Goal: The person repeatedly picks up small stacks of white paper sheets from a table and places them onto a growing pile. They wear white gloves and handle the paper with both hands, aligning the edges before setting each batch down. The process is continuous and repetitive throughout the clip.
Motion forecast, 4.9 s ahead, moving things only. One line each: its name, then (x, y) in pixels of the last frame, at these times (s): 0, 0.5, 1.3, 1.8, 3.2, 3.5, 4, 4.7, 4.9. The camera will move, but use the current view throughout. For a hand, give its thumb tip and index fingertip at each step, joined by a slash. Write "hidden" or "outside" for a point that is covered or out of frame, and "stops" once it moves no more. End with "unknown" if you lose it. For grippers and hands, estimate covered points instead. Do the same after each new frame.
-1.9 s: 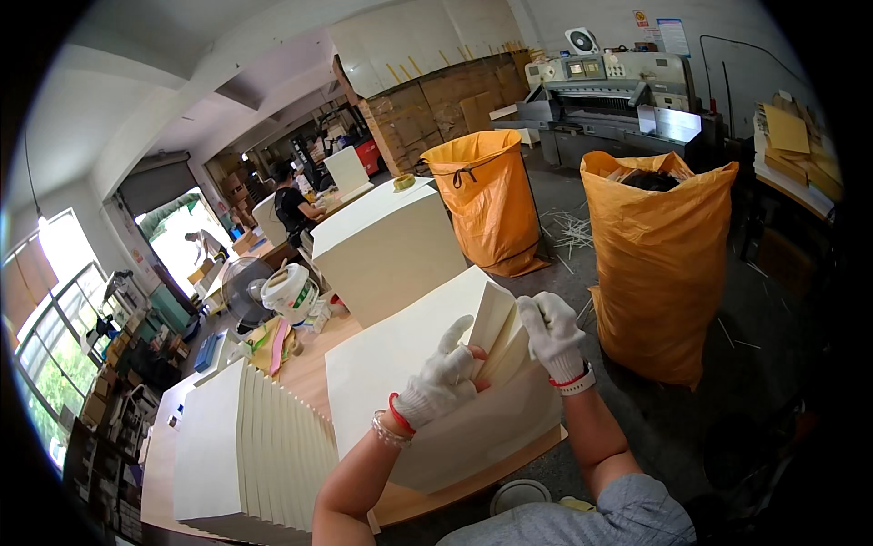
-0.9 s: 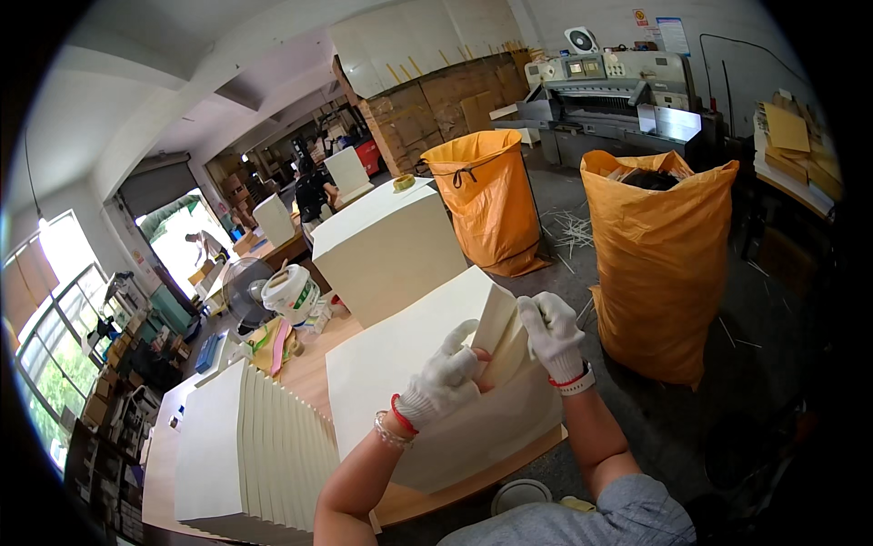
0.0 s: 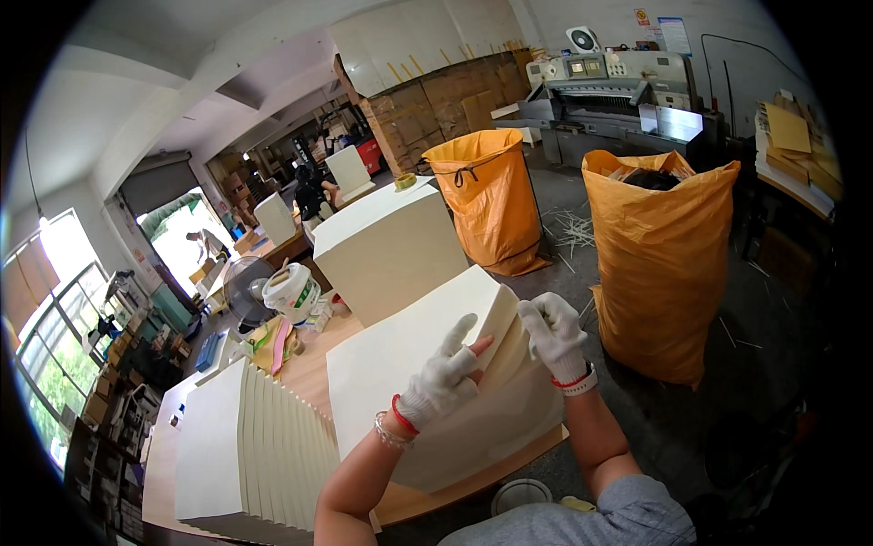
batch of white paper sheets: (409, 349) (410, 350) (350, 301) (242, 364) (193, 413) (215, 437) (215, 442) (203, 439) (203, 439)
left hand: (479, 382)/(480, 365) (479, 381)/(484, 360) (342, 340)/(319, 296) (215, 384)/(188, 376) (177, 428)/(157, 408) (190, 505)/(185, 493) (193, 513)/(187, 504) (287, 512)/(271, 498) (442, 451)/(447, 430)
right hand: (524, 303)/(534, 324) (525, 303)/(534, 323) (504, 361)/(500, 347) (373, 473)/(358, 450) (217, 444)/(223, 433) (240, 504)/(247, 473) (247, 508)/(251, 492) (512, 358)/(509, 345) (551, 330)/(563, 333)

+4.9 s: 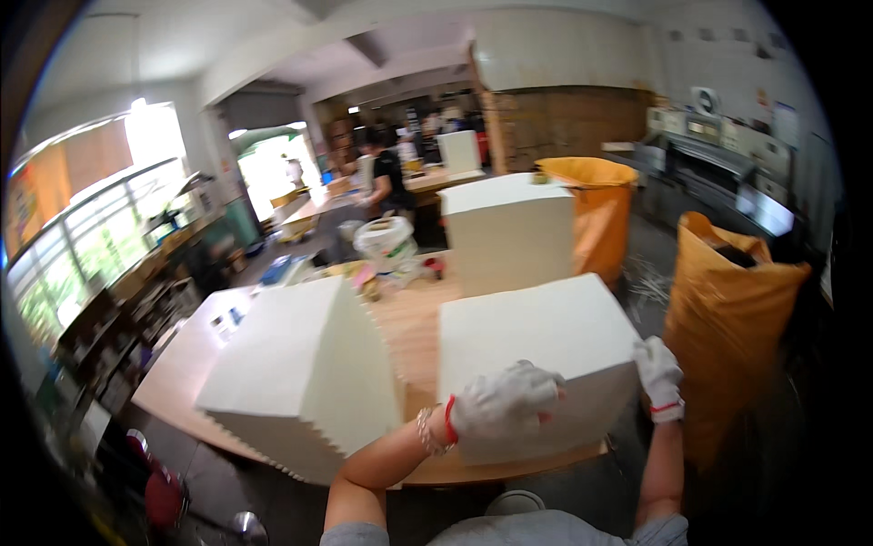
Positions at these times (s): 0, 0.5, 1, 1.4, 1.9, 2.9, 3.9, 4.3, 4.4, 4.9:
left hand: (537, 412)/(551, 393) (569, 367)/(571, 361) (566, 369)/(572, 353) (576, 376)/(583, 348) (570, 369)/(586, 345) stops
right hand: (636, 345)/(642, 352) (607, 313)/(618, 317) (624, 321)/(625, 304) (624, 325)/(625, 302) (624, 327)/(623, 305) (623, 324)/(627, 306) stops

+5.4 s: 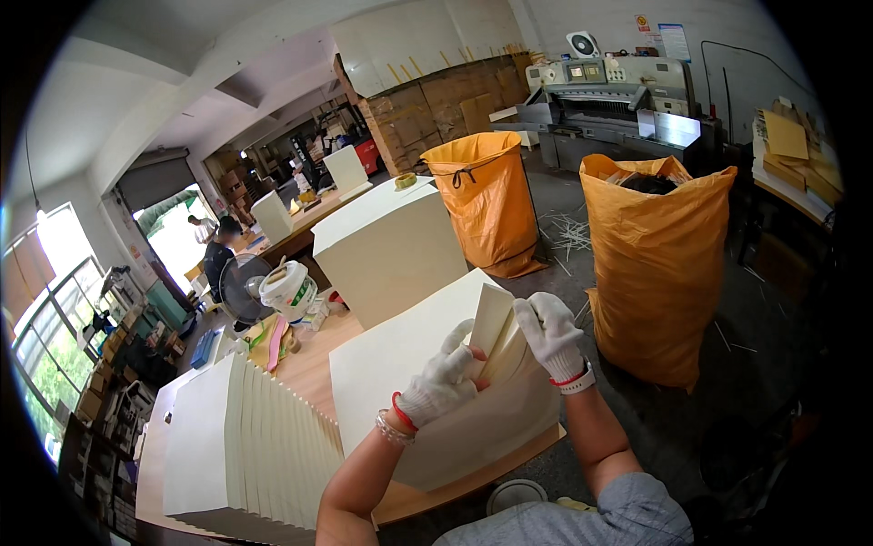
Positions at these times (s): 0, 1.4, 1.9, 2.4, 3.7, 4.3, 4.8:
left hand: (474, 381)/(483, 358) (476, 381)/(484, 360) (478, 381)/(486, 359) (478, 380)/(485, 355) (473, 381)/(481, 367) (478, 383)/(485, 359) (468, 357)/(475, 334)
right hand: (519, 313)/(518, 309) (521, 311)/(520, 309) (523, 311)/(522, 311) (522, 309)/(526, 316) (524, 306)/(532, 320) (531, 308)/(535, 311) (495, 368)/(489, 351)

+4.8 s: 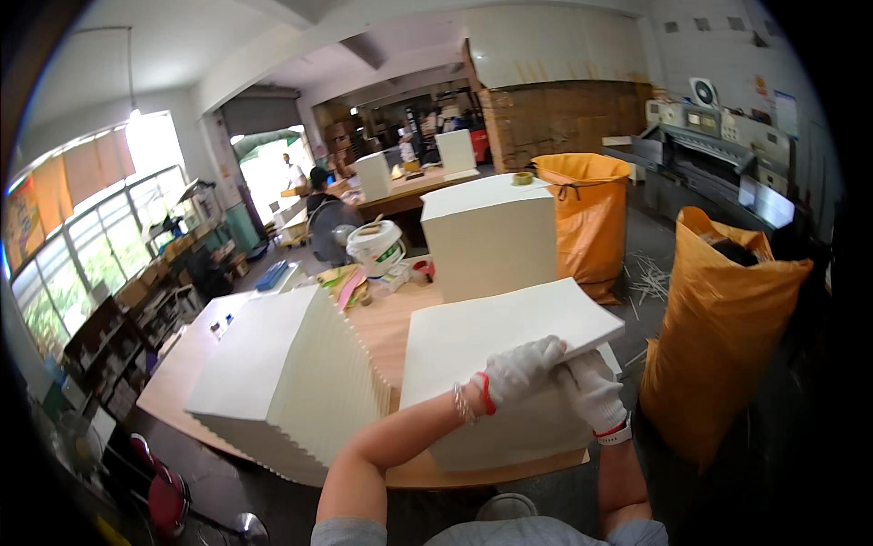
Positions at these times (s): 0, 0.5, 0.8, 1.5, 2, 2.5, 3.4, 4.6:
batch of white paper sheets: (505, 334) (337, 284) (327, 290) (264, 255) (243, 274) (261, 350) (254, 357) (380, 357)
tall staggered pile of white paper: (286, 392) (286, 392) (286, 392) (286, 392) (286, 392) (286, 392) (286, 392) (398, 397)
left hand: (542, 355)/(556, 336) (329, 297)/(306, 278) (313, 304)/(291, 292) (309, 304)/(270, 285) (293, 300)/(277, 256) (211, 409)/(207, 392) (204, 411)/(201, 403) (317, 487)/(347, 484)
right hand: (562, 373)/(562, 356) (467, 403)/(468, 384) (415, 433)/(411, 409) (382, 415)/(397, 366) (304, 350)/(307, 326) (282, 420)/(301, 377) (283, 428)/(288, 391) (481, 446)/(480, 446)

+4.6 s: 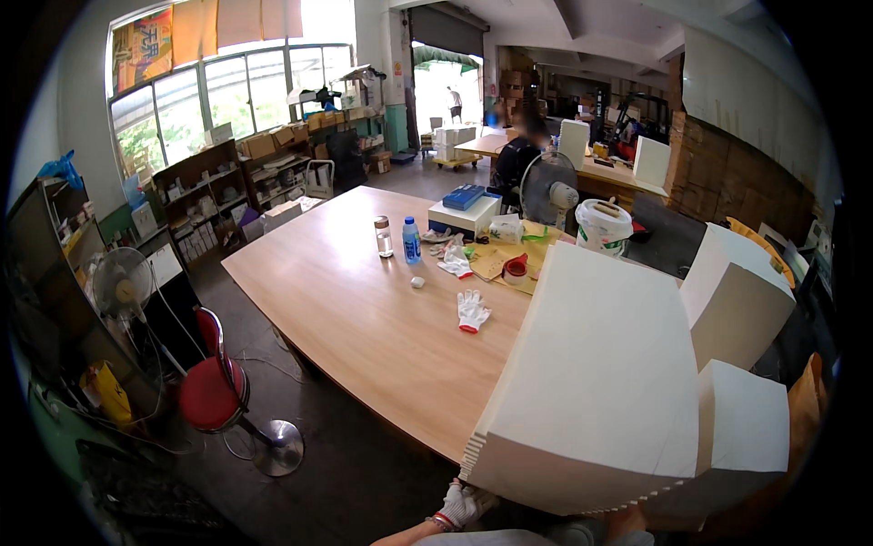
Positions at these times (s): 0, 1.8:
batch of white paper sheets: (597, 358) (441, 301)
tall staggered pile of white paper: (584, 403) (428, 332)
left hand: (455, 473)/(486, 477) (337, 447)/(342, 447)
right hand: (636, 484)/(627, 481) (495, 393)/(483, 391)

